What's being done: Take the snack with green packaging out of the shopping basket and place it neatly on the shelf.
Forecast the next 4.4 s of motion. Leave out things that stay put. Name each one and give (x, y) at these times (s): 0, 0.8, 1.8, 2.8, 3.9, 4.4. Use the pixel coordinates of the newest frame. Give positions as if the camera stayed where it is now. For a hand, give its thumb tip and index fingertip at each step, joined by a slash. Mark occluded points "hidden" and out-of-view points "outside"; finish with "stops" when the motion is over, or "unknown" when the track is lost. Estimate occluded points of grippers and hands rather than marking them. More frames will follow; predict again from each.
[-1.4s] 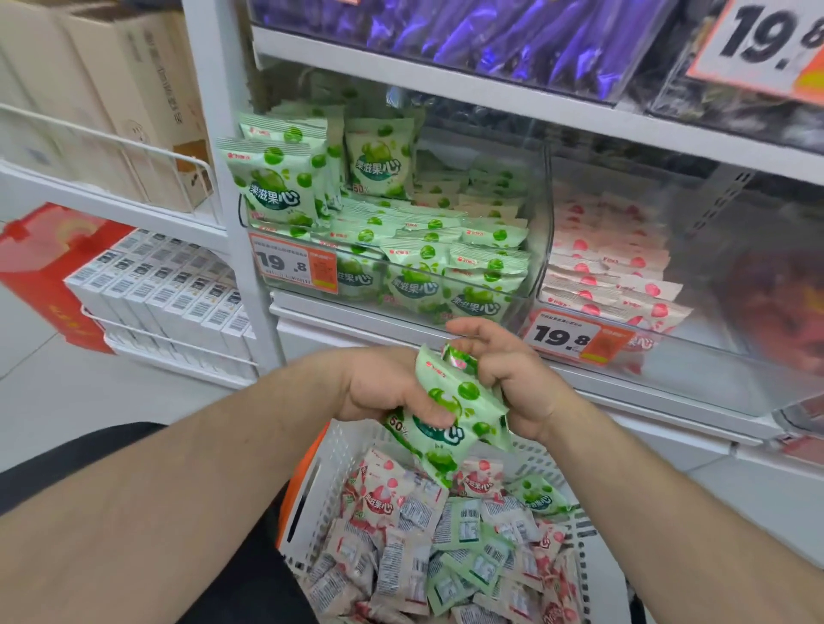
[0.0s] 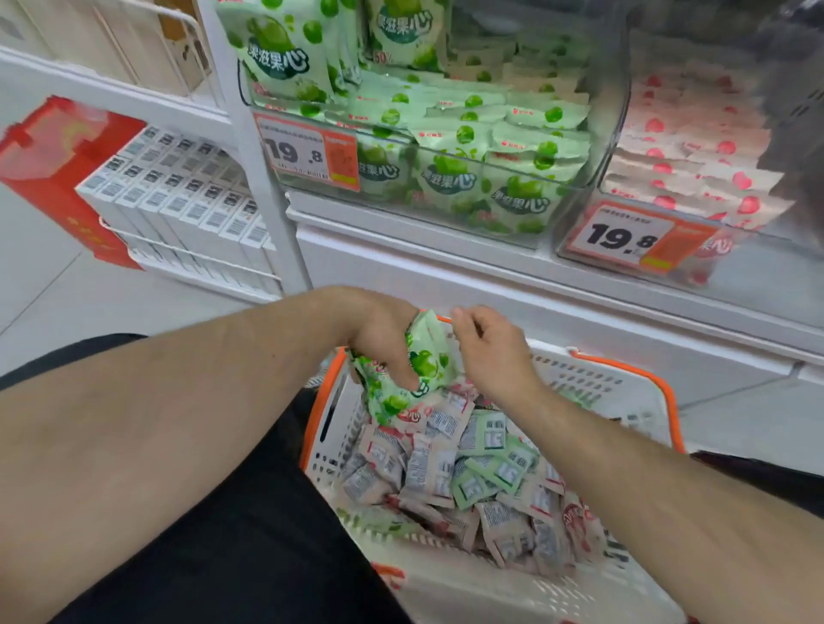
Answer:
green snack packets: (407, 367) (417, 346) (480, 276) (479, 162) (406, 52) (409, 50)
green snack packet: hidden (422, 427) (491, 286) (482, 173) (406, 60) (409, 58)
left hand: (415, 394)/(429, 371) (422, 364)/(433, 345) (482, 246)/(524, 248) (481, 105)/(464, 81) (402, 62)/(370, 24) (411, 82)/outside
right hand: (449, 313)/(453, 340) (442, 425)/(454, 436) (513, 232)/(520, 239) (447, 104)/(482, 113) (377, 52)/(402, 64) outside

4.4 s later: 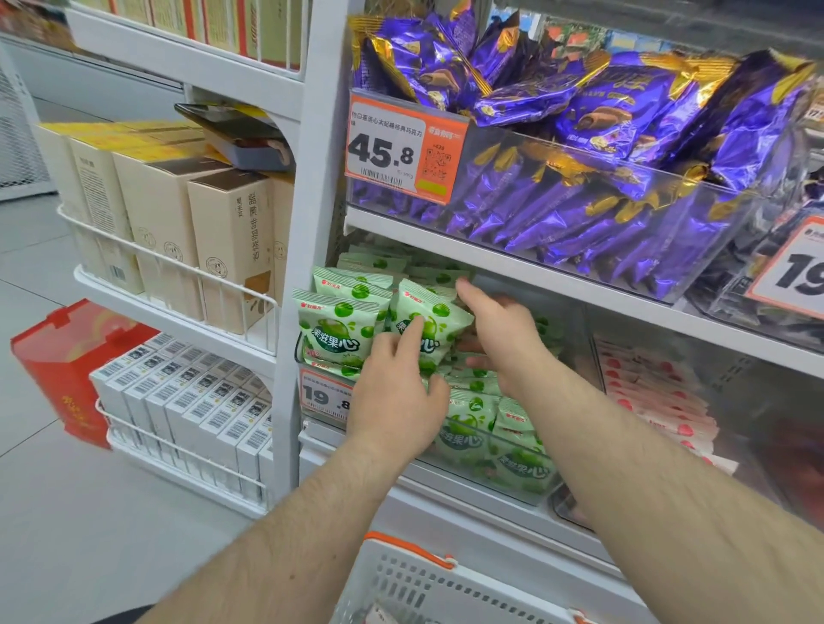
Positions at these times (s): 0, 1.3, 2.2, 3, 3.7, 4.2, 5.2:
green snack packet: outside outside outside outside outside outside (519, 500)
green snack packets: outside outside outside outside outside outside (724, 608)
left hand: (439, 367)/(418, 305) (449, 381)/(419, 311) (448, 384)/(435, 346) outside outside outside (519, 528)/(536, 492)
right hand: (456, 277)/(462, 299) (435, 310)/(456, 314) (442, 347)/(458, 342) outside outside (551, 607)/(532, 601) (668, 548)/(633, 520)

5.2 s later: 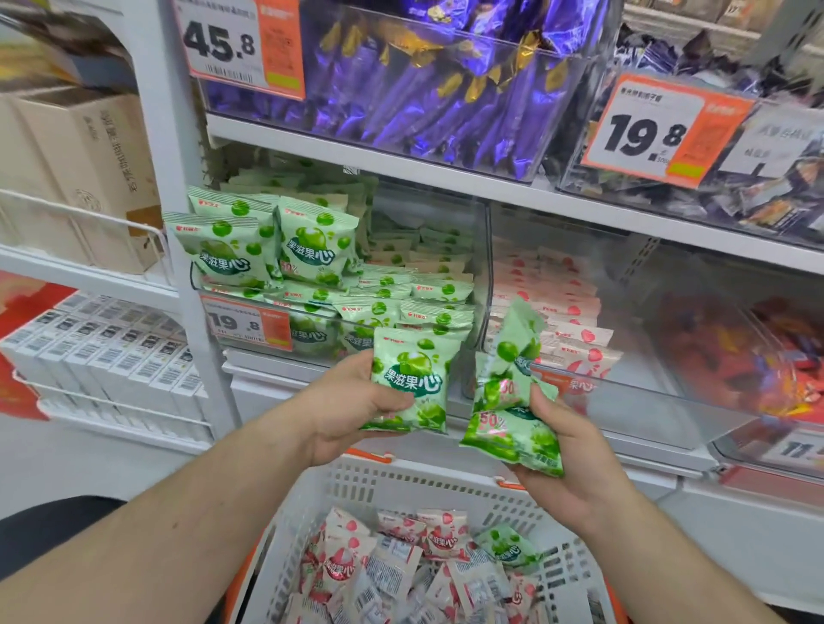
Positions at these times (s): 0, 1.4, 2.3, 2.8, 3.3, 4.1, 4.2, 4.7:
green snack packet: (412, 378) (393, 375) (390, 339) (401, 317) (440, 244) (327, 266) (326, 265) (310, 257)
green snack packets: (514, 399) (445, 404) (391, 343) (395, 317) (433, 247) (327, 272) stops
left hand: (413, 402)/(428, 371) (397, 316)/(408, 320) (411, 331)/(406, 292) (395, 278)/(392, 285) (306, 272)/(324, 243) (262, 269)/(281, 259) (264, 269)/(279, 255) (299, 267)/(285, 254)
right hand: (524, 390)/(500, 376) (454, 373)/(434, 371) (418, 274)/(421, 295) (371, 345)/(385, 305) (408, 260)/(429, 239) (310, 283)/(327, 262) (310, 278)/(335, 255) (308, 287)/(341, 250)

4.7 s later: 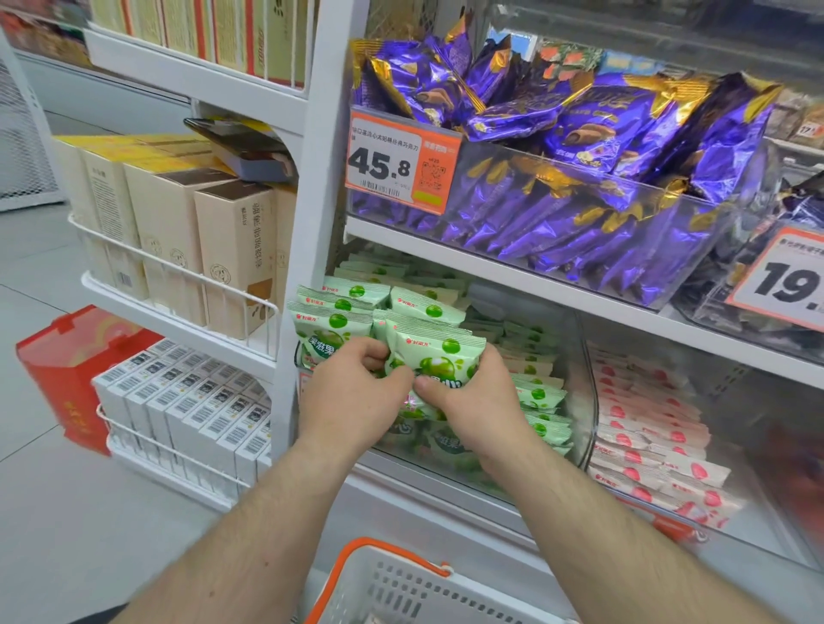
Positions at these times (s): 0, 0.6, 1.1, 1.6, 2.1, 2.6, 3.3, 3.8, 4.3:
green snack packets: (435, 369) (479, 390) (524, 359) (506, 321) (492, 328) (483, 332) stops
green snack packet: outside outside outside outside outside outside outside outside (537, 489)
left hand: (408, 363)/(394, 347) (469, 369)/(462, 368) (477, 347)/(474, 348) (436, 348)/(444, 337) (451, 357)/(460, 358) (504, 428)/(514, 432) outside outside/(499, 590) (530, 480)/(518, 455)
right hand: (410, 381)/(443, 346) (453, 421)/(465, 381) (501, 389)/(508, 366) (499, 330)/(519, 318) (477, 349)/(502, 339) (529, 341)/(531, 332) outside outside (532, 491)/(534, 471)

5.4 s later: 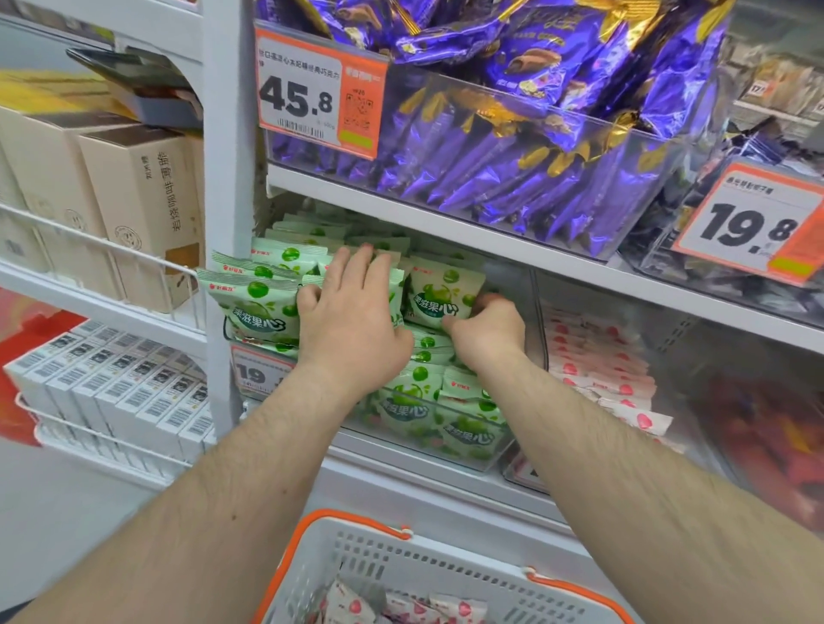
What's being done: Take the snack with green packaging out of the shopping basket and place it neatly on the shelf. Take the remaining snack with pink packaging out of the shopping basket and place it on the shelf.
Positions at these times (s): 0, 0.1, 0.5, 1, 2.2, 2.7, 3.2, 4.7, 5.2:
pink snack packet: (458, 611) (458, 611) (458, 611) outside (496, 589) (478, 513) (510, 549) (549, 474) (695, 428)
pink snack packet: hidden hidden hidden outside (577, 620) (568, 547) (544, 573) (558, 482) (704, 433)
left hand: (401, 322)/(386, 248) (405, 319)/(389, 243) (446, 361)/(441, 310) outside/(490, 591) (548, 563)/(536, 562) (518, 483)/(533, 502) (598, 614)/(584, 533) (595, 496)/(586, 451) (729, 444)/(689, 424)
right hand: (445, 313)/(462, 309) (447, 314)/(465, 305) (470, 337)/(477, 333) outside outside/(581, 605) (605, 510)/(600, 517) (559, 519)/(574, 535) (657, 440)/(651, 432) (752, 456)/(760, 454)

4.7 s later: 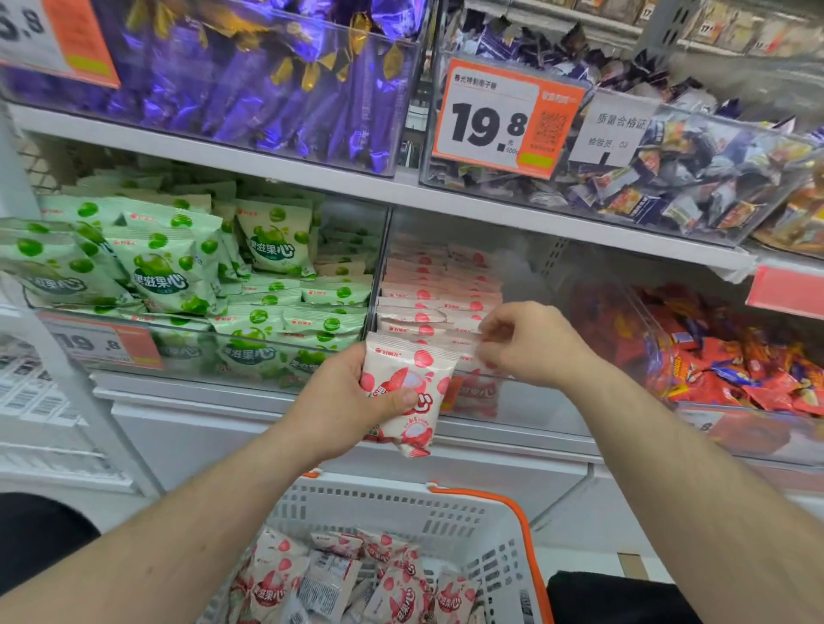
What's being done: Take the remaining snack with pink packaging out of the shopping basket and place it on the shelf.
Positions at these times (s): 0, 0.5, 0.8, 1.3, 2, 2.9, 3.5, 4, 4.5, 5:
pink snack packet: (406, 391) (522, 327) (554, 338) (498, 353) (485, 360) (480, 373) stops
pink snack packet: (408, 396) (525, 330) (557, 340) (499, 355) (487, 363) (480, 375) stops
pink snack packet: (399, 598) (399, 598) (399, 598) (399, 598) (399, 598) (399, 598) (399, 598) (410, 585) (424, 556) (381, 472)
pink snack packet: (452, 600) (452, 600) (452, 600) (452, 600) (452, 600) (452, 600) (455, 599) (457, 599) outside (497, 542)
left hand: (414, 397)/(408, 360) (506, 330)/(485, 320) (490, 362)/(480, 340) (474, 345)/(458, 339) (484, 352)/(473, 344) (465, 356)/(462, 360) (410, 540)/(419, 523) (398, 556)/(410, 556) (426, 584)/(430, 524) (391, 472)/(391, 449)
right hand: (483, 343)/(481, 337) (534, 339)/(534, 335) (566, 346)/(558, 331) (513, 367)/(505, 365) (510, 382)/(501, 384) (466, 355)/(476, 391) outside/(438, 610) outside/(453, 620) (434, 558)/(443, 564) (490, 493)/(468, 469)

